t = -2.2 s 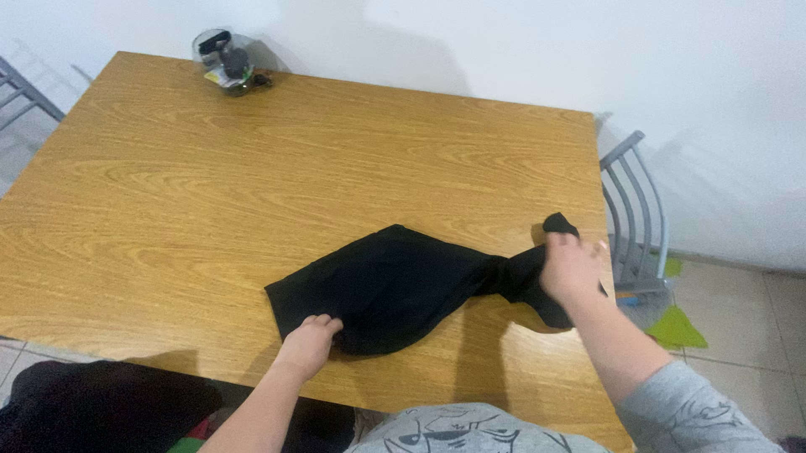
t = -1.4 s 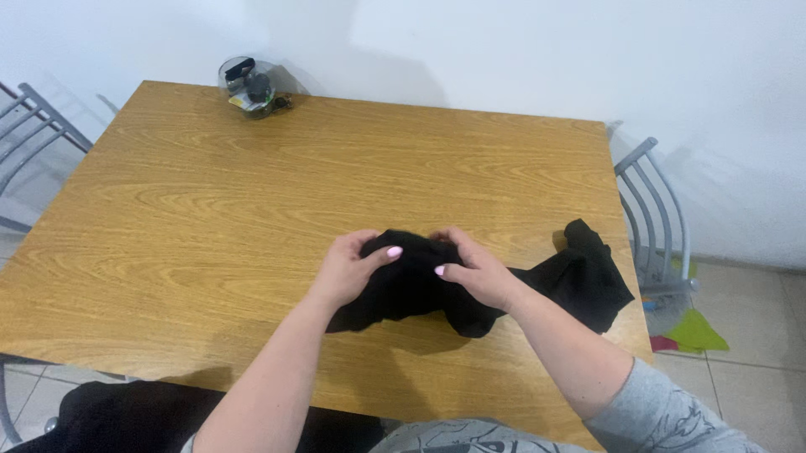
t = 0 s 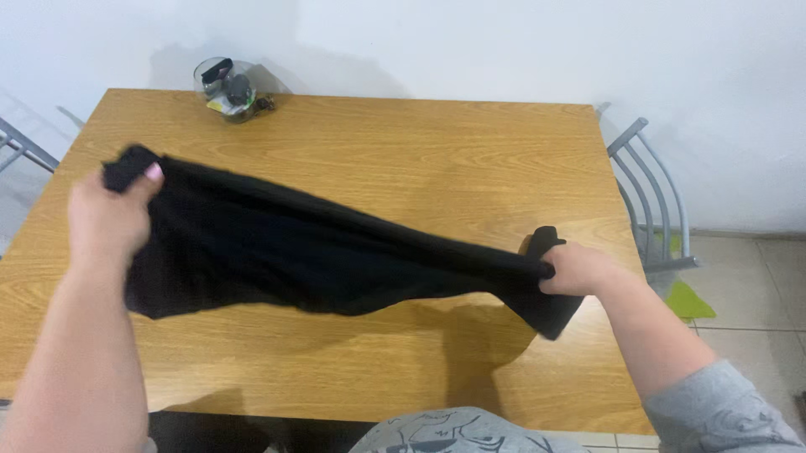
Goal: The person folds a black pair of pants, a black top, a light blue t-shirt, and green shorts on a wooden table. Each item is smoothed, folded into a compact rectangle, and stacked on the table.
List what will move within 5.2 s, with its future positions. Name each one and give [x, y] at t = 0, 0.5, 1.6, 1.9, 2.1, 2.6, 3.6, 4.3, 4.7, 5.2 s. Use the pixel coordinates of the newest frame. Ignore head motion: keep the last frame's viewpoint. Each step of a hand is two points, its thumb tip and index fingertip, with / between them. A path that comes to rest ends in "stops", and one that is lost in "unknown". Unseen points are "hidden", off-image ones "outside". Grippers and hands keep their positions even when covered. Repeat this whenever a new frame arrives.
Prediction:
black long pants: [346, 258] [390, 270] [386, 265] [387, 266] [361, 271] [350, 270] [349, 274] [342, 268] [357, 267] [352, 266]
left hand: [163, 176]/[137, 179] [251, 293]/[236, 295] [311, 291]/[289, 254] [398, 310]/[406, 285] [354, 303]/[371, 285] [377, 296]/[387, 283] [389, 306]/[392, 264] [410, 253]/[394, 235] [420, 284]/[415, 284] [285, 298]/[255, 296]
right hand: [538, 285]/[543, 275] [509, 182]/[524, 154] [602, 239]/[582, 224] [545, 280]/[534, 264] [559, 287]/[561, 260] [571, 255]/[575, 234] [579, 271]/[597, 267] [549, 288]/[562, 268] [588, 267]/[598, 256] [494, 250]/[489, 232]

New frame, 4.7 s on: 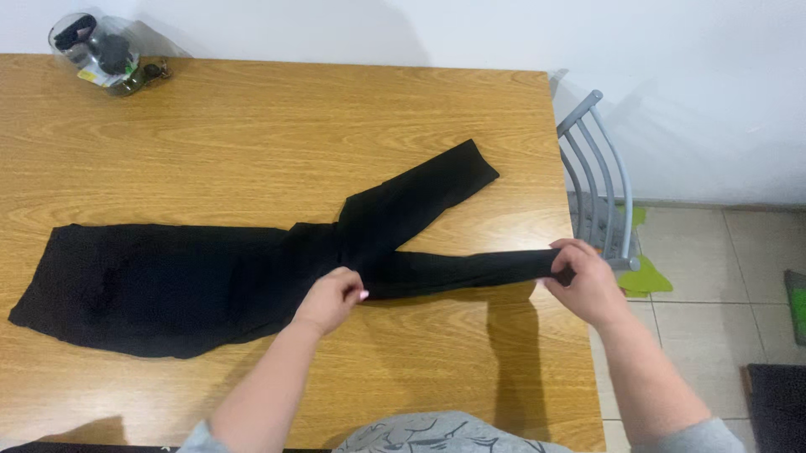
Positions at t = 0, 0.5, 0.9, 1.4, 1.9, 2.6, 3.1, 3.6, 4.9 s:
black long pants: [290, 274] [286, 271] [299, 282] [311, 310] [186, 281] [322, 245] [368, 42] [374, 69] [167, 76]
left hand: [364, 293]/[359, 292] [209, 306]/[171, 305] [190, 323]/[138, 342] [194, 324]/[213, 314] [49, 236]/[114, 162] [239, 122]/[253, 99] outside outside outside
right hand: [548, 279]/[559, 269] [449, 255]/[445, 235] [433, 242]/[429, 238] [300, 293]/[311, 254] [269, 163]/[248, 143] [377, 116]/[428, 114] outside unknown

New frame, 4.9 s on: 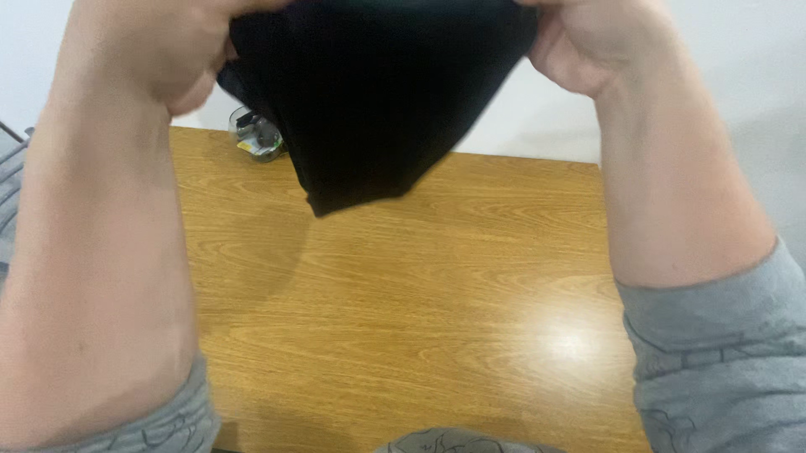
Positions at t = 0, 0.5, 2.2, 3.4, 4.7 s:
black long pants: [371, 94] [403, 217] [519, 279] [377, 299] [392, 310]
left hand: outside [412, 47]/[390, 10] [313, 322]/[342, 301] [436, 326]/[427, 291] [437, 375]/[421, 321]
right hand: outside [593, 92]/[561, 93] unknown

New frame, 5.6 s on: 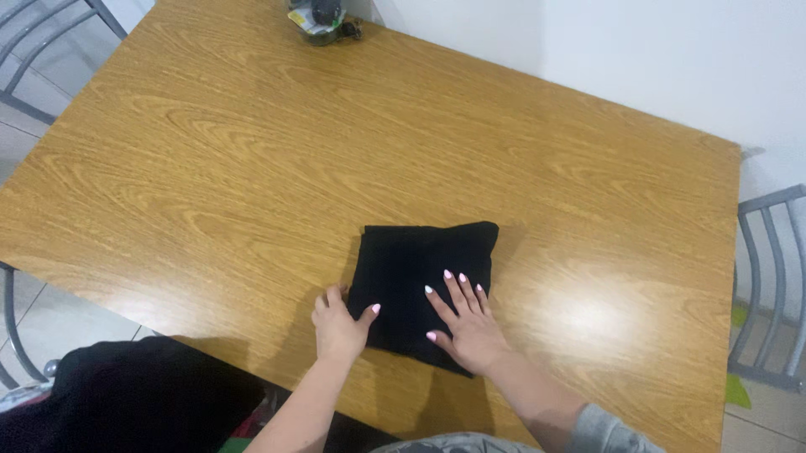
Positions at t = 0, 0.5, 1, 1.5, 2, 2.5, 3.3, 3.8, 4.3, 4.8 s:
black long pants: [422, 287] [368, 217] [298, 120] [282, 114] stops
black bike shorts: [132, 400] [132, 400] [132, 400] outside outside outside [511, 344] [648, 358] [704, 342] [725, 315]
left hand: [377, 307]/[346, 287] [334, 251]/[308, 226] [307, 373]/[287, 331] [95, 418]/[65, 395] outside outside [664, 312]/[647, 260] [586, 299]/[604, 281] [528, 234]/[523, 204] [474, 11]/[481, 53]
right hand: [429, 332]/[431, 286] [355, 283]/[361, 241] [309, 168]/[312, 135] [207, 303]/[190, 280] [82, 425]/[37, 393] outside [606, 281]/[636, 227] outside outside outside

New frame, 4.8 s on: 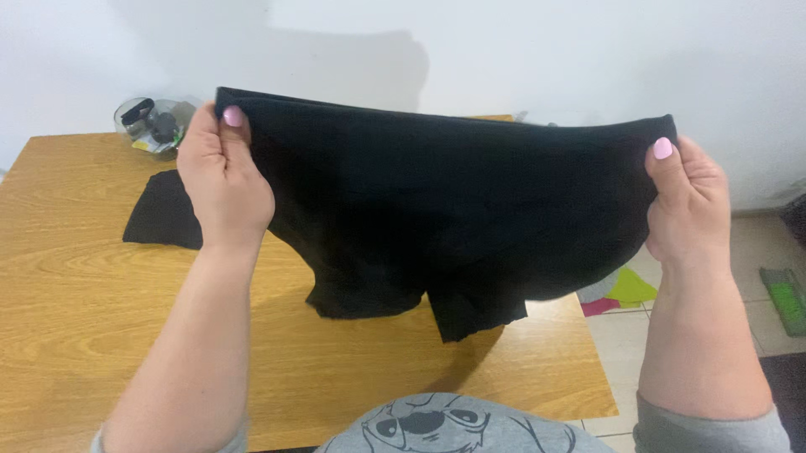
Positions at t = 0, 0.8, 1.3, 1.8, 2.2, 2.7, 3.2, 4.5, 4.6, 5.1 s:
black bike shorts: [447, 208] [426, 276] [433, 209] [418, 181] [444, 193] [387, 282] [387, 274] [358, 300] [316, 275] [162, 218]
left hand: [234, 108]/[255, 124] [471, 107]/[454, 87] [394, 183]/[388, 163] [394, 128]/[382, 66] [360, 189]/[343, 186] [356, 349]/[371, 328] [374, 363]/[362, 307] [323, 306]/[328, 298] [279, 293]/[286, 288] [163, 237]/[132, 251]
right hand: [660, 142]/[638, 141] [470, 129]/[467, 129] [497, 163]/[521, 146] [497, 88]/[497, 72] [529, 188]/[522, 171] [461, 329]/[455, 324] [436, 362]/[434, 311] [389, 280]/[385, 269] [351, 253]/[346, 240] [175, 187]/[165, 151]

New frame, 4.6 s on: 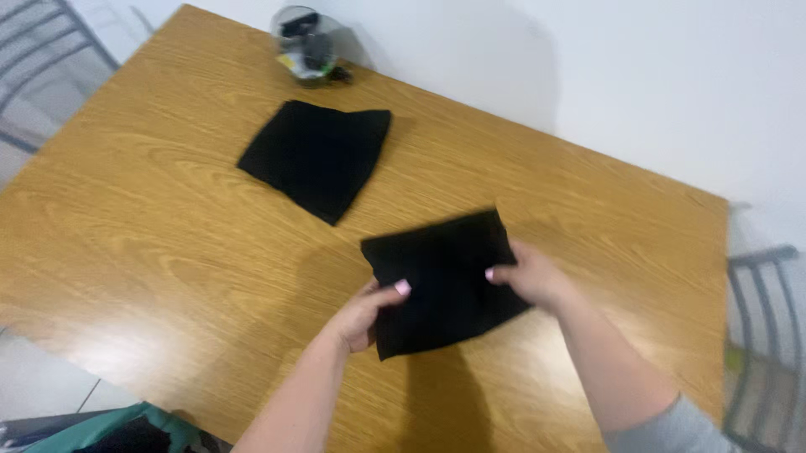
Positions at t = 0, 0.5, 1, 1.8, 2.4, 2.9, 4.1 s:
black bike shorts: [441, 281] [305, 150] [320, 139] [312, 151] stops
small black top: hidden hidden hidden hidden outside outside [479, 374]
left hand: [405, 292]/[405, 279] [308, 176]/[272, 173] [330, 204]/[295, 176] [323, 228]/[297, 188] [114, 431]/[77, 401] outside outside/[398, 437]
right hand: [489, 275]/[485, 254] [334, 124]/[339, 80] [314, 174]/[315, 140] [320, 188]/[325, 152] [243, 313]/[238, 277] outside outside/[598, 449]

